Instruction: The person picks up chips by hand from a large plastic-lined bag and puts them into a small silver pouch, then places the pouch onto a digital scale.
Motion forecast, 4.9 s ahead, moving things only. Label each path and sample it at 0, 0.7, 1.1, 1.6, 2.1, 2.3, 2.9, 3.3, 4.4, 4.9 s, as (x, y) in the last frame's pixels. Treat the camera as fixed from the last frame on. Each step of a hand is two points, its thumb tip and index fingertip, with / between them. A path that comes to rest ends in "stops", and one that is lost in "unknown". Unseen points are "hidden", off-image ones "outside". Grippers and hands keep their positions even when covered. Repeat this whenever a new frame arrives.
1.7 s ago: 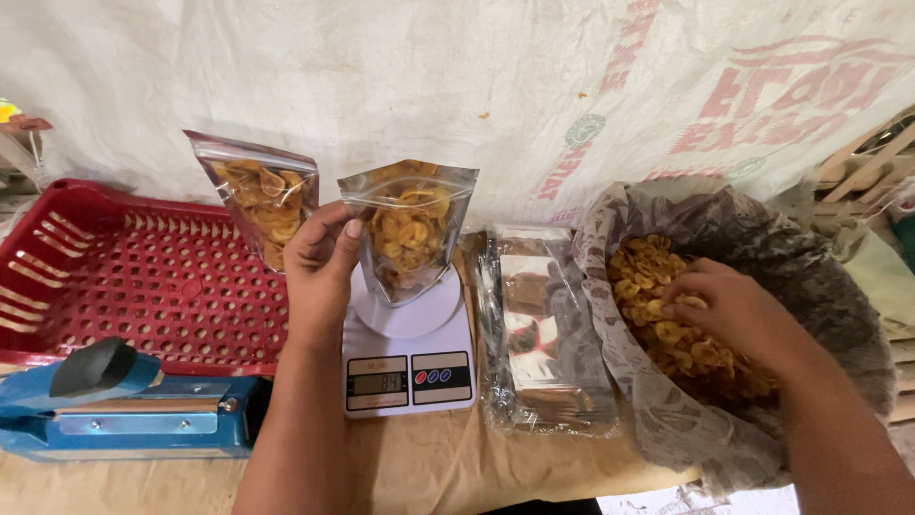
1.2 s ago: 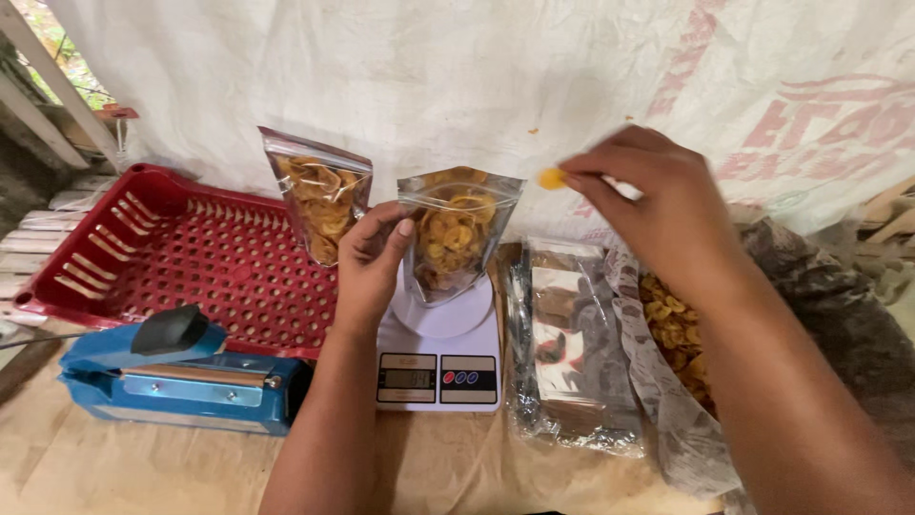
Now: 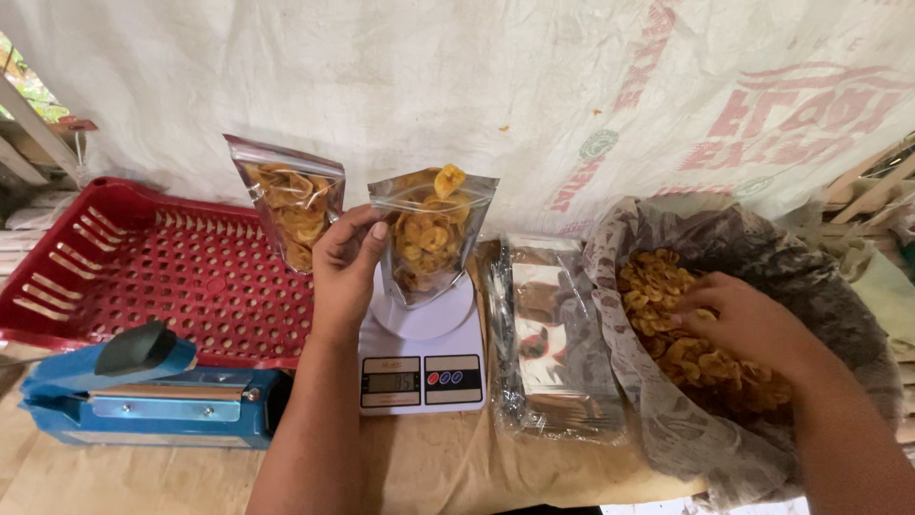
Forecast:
small yellow banana chip: hidden (636, 216) (423, 162) hidden hidden hidden hidden hidden hidden hidden
right hand: (672, 316)/(673, 303) (648, 221)/(639, 206) (438, 155)/(423, 143) (492, 182)/(462, 180) (642, 247)/(657, 229) (681, 293)/(706, 282) (683, 335)/(685, 286) (733, 307)/(735, 279) (557, 178)/(553, 167) (600, 156)/(601, 139)

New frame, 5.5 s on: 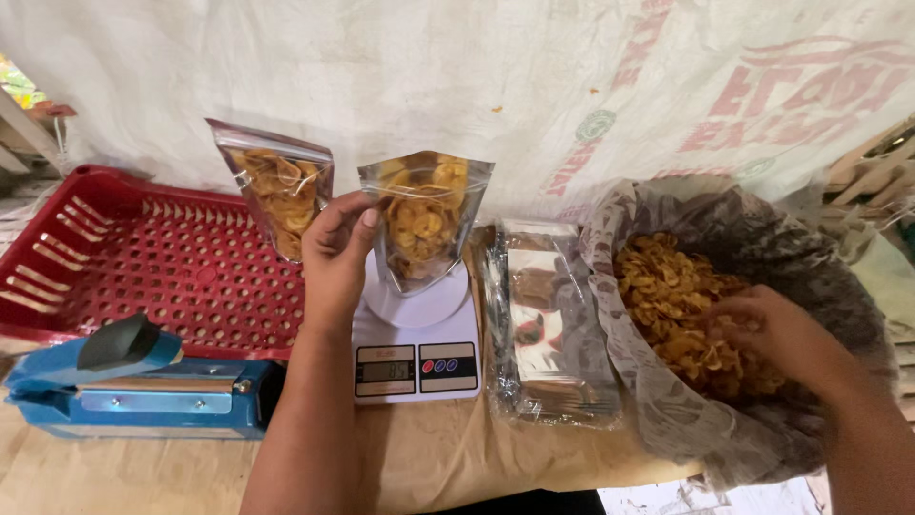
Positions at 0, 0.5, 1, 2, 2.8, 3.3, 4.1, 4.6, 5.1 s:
right hand: (719, 332)/(715, 320) (706, 326)/(711, 295) (753, 301)/(757, 288) (711, 292)/(704, 283) (642, 196)/(635, 180) (462, 163)/(455, 147) (703, 306)/(699, 292) (680, 285)/(667, 272) (685, 306)/(683, 294)

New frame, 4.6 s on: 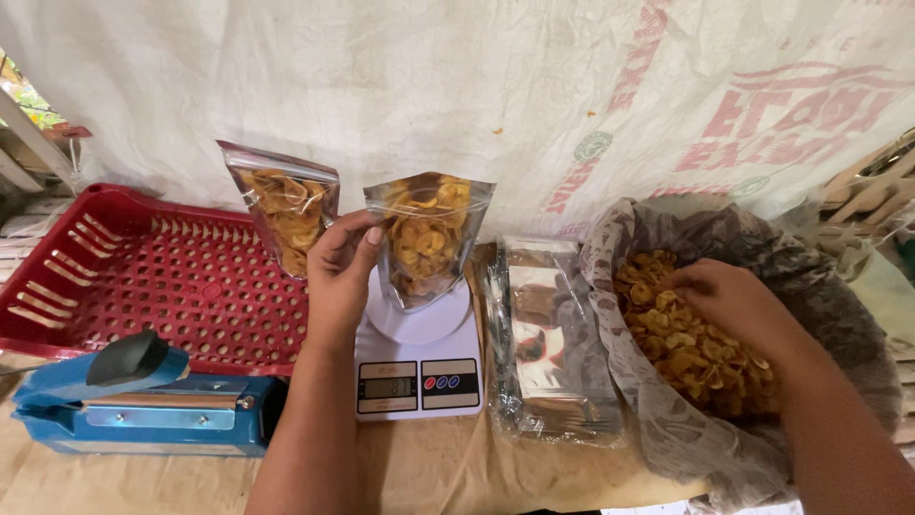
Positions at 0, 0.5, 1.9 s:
right hand: (681, 295)/(668, 282) (687, 315)/(685, 304) (449, 172)/(443, 158)

